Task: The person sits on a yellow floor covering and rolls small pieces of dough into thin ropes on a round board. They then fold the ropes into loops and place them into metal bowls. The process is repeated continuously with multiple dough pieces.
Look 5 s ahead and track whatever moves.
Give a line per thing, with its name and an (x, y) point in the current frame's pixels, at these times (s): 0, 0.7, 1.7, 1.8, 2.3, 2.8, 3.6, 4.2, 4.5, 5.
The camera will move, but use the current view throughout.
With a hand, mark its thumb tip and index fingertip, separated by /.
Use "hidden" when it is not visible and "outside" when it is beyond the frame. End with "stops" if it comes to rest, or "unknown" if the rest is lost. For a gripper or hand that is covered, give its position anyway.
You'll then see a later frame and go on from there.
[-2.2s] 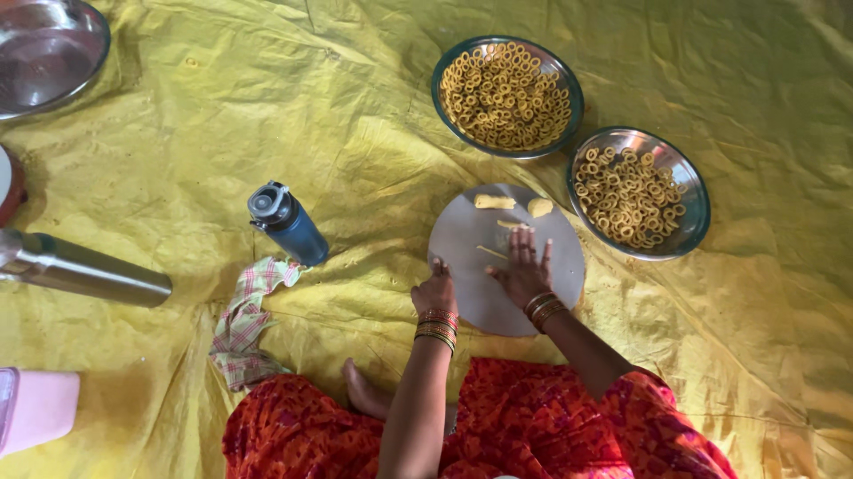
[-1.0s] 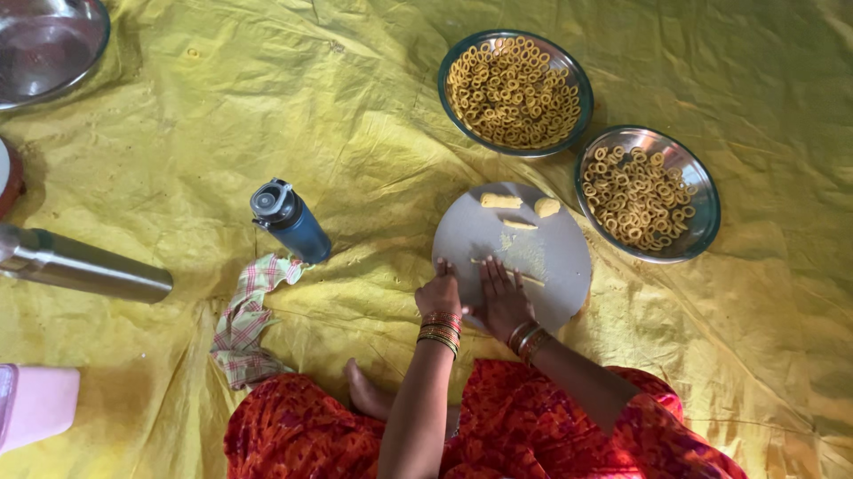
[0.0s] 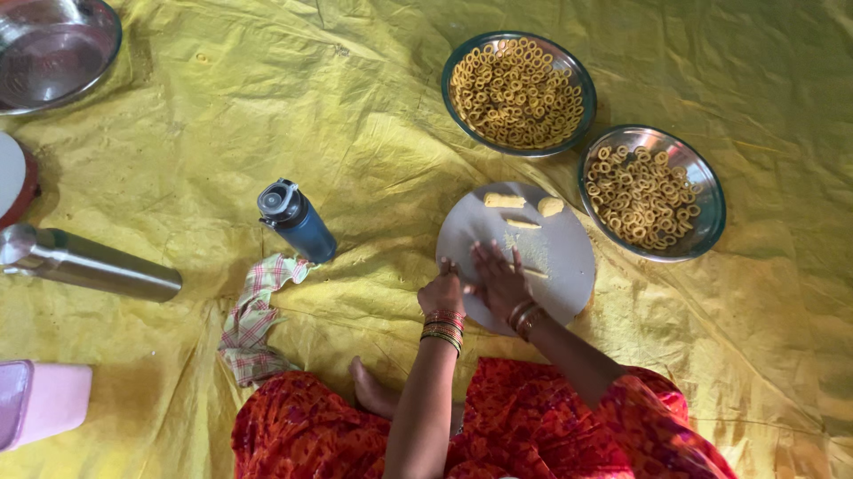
thin dough rope: (514, 267) (508, 279) (511, 272) (506, 285) (508, 284) (516, 279) (523, 265) (532, 257) (526, 276) (533, 269)
left hand: (461, 304)/(452, 265) (457, 287)/(453, 265) (452, 280)/(454, 260) (453, 278)/(453, 261) (452, 279)/(451, 260) (451, 279)/(451, 257) (451, 278)/(451, 255) (450, 282)/(446, 256) (452, 281)/(450, 269) (461, 301)/(447, 257)
right hand: (468, 288)/(475, 249) (471, 314)/(481, 271) (475, 306)/(499, 261) (475, 324)/(493, 275) (482, 325)/(504, 280) (495, 324)/(519, 281) (511, 293)/(539, 256) (532, 273)/(565, 240) (531, 323)/(554, 284) (542, 306)/(571, 270)

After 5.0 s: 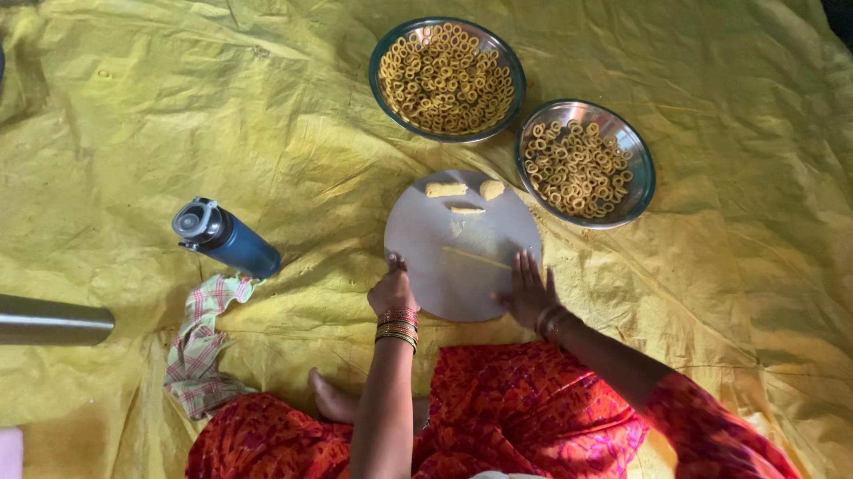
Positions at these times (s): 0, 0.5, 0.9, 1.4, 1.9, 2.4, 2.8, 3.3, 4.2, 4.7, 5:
thin dough rope: (481, 259) (485, 255) (485, 250) (479, 252) (474, 258) (485, 229) (480, 230) (479, 239) (479, 228) (488, 242) (488, 242)
left hand: (413, 302)/(394, 259) (401, 280)/(397, 257) (399, 275)/(395, 259) (399, 279)/(397, 262) (400, 278)/(400, 265) (397, 274)/(397, 264) (392, 275)/(393, 270) (392, 273)/(392, 268) (388, 269)/(387, 271) (404, 288)/(392, 267) (427, 247)/(432, 231)
right hand: (493, 295)/(518, 256) (494, 281)/(522, 244) (494, 270)/(523, 233) (479, 280)/(505, 242) (470, 297)/(495, 258) (437, 283)/(470, 248) (488, 243)/(526, 218) (481, 264)/(517, 238) (476, 267)/(518, 234) (542, 212)/(553, 202) (500, 217)/(508, 208)

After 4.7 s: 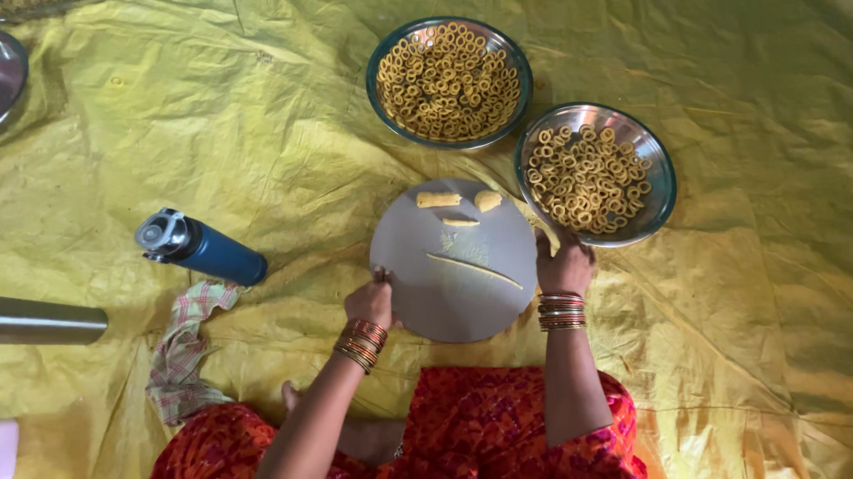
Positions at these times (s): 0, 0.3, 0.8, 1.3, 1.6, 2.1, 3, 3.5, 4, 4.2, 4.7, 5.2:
thin dough rope: (475, 269) (475, 269) (451, 259) (443, 264) (438, 275) (438, 274) (432, 279) (445, 267) (441, 264) (444, 266) (453, 273) (453, 273)
small dough ring: hidden hidden hidden hidden hidden hidden hidden (421, 288) (435, 293) (432, 286) (427, 283) (450, 263)
left hand: (394, 307)/(383, 284) (417, 266)/(422, 250) (417, 264)/(428, 255) (419, 265)/(424, 263) (424, 272)/(425, 269) (418, 274)/(419, 271) (426, 284)/(423, 273) (427, 288)/(424, 277) (431, 289)/(429, 278) (428, 284)/(425, 269) (415, 279)/(417, 266) (416, 278)/(415, 269)
right hand: (537, 233)/(551, 222) (493, 237)/(503, 227) (463, 260)/(468, 238) (454, 271)/(458, 245) (453, 284)/(452, 272) (450, 277)/(447, 278) (434, 286)/(432, 277) (444, 268)/(440, 260) (445, 273)/(441, 258) (439, 275)/(426, 267) (441, 277)/(432, 273) (464, 260)/(460, 251)

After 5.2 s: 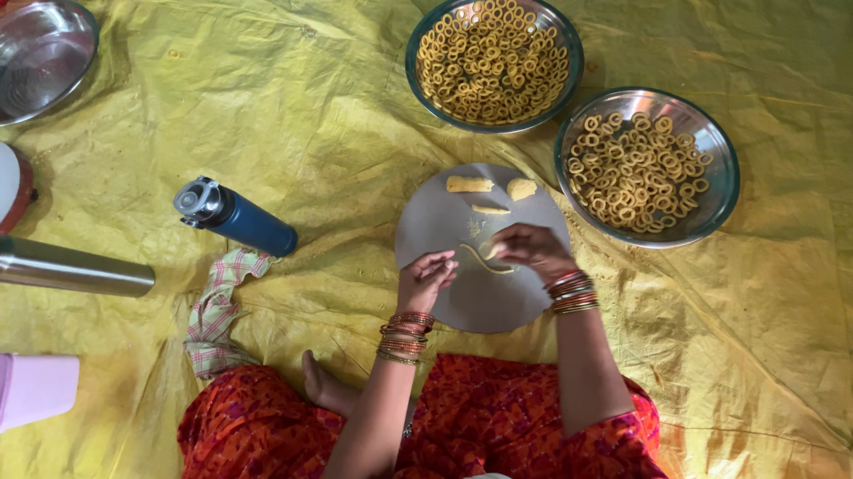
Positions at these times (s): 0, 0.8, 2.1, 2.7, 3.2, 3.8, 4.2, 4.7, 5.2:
thin dough rope: (485, 265) (485, 265) (460, 271) (463, 272) (464, 259) (459, 267) (463, 265) (486, 255) (493, 255)
left hand: (451, 263)/(451, 253) (443, 316)/(417, 261) (446, 269)/(450, 262) (453, 268)/(451, 265) (445, 258)/(447, 252) (454, 264)/(456, 256) (456, 266)/(457, 259) (459, 268)/(459, 257) (458, 264)/(457, 248)
right hand: (502, 248)/(499, 239) (513, 236)/(524, 221) (478, 286)/(479, 267) (477, 276)/(473, 272) (482, 260)/(480, 251) (462, 269)/(458, 260) (465, 264)/(461, 254) (486, 257)/(479, 242) (481, 252)/(465, 253)

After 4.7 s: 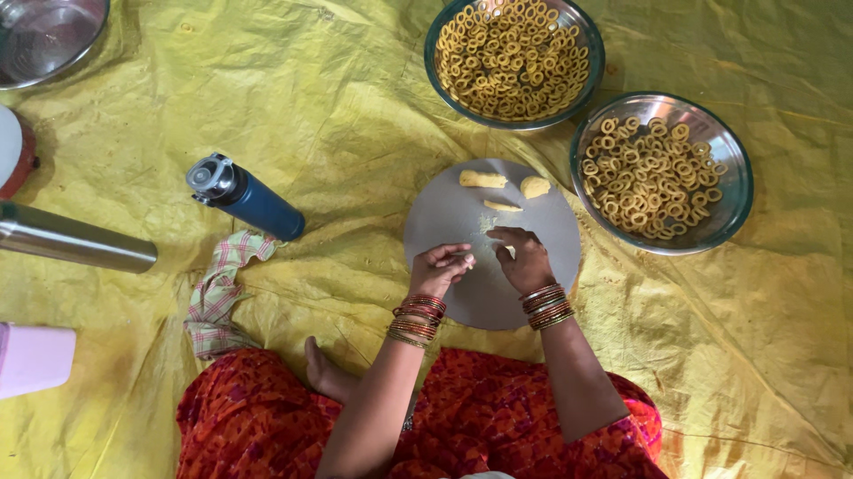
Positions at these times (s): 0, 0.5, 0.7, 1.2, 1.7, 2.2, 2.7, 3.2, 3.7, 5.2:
small dough ring: (469, 259) (472, 251) (477, 252) (514, 229) hidden hidden hidden hidden hidden hidden
left hand: (468, 256)/(469, 246) (468, 252)/(468, 236) (464, 247)/(470, 235) (479, 250)/(472, 231) (447, 288)/(431, 254) (481, 257)/(479, 241) (481, 264)/(483, 257) (475, 252)/(476, 250) (480, 248)/(477, 236) (483, 247)/(484, 237)
right hand: (496, 247)/(491, 231) (492, 242)/(475, 242) (490, 245)/(476, 245) (533, 229)/(525, 220) (529, 244)/(529, 228) (509, 250)/(508, 243) (512, 246)/(504, 236) (505, 249)/(501, 241) (504, 257)/(495, 244) (504, 250)/(497, 235)

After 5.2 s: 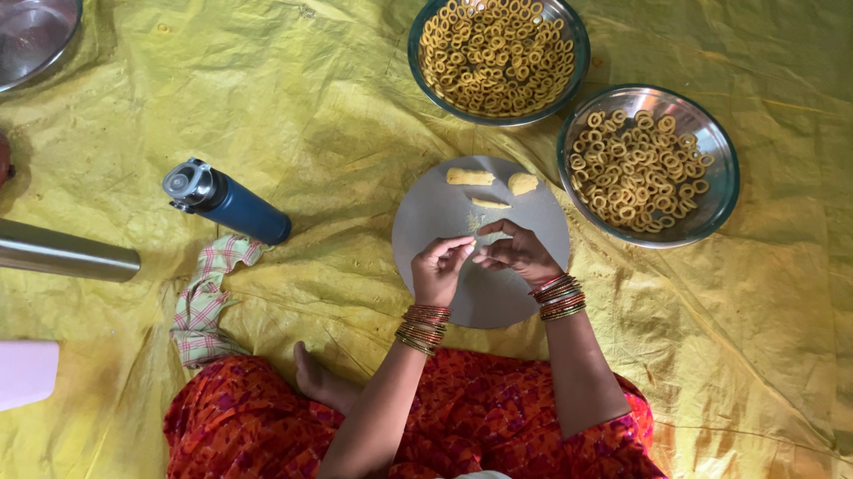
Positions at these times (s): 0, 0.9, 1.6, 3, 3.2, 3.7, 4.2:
small tapered dough piece: (489, 202) (489, 202) (489, 202) (486, 232) (486, 251) (487, 266) (498, 250)
left hand: (468, 247)/(469, 237) (461, 248)/(461, 234) (432, 312)/(421, 245) (437, 274)/(431, 252) stops
right hand: (489, 249)/(482, 233) (488, 250)/(485, 246) (579, 208)/(620, 188) (451, 244)/(483, 209) (455, 293)/(483, 254) (501, 274)/(499, 266) (465, 268)/(499, 229)

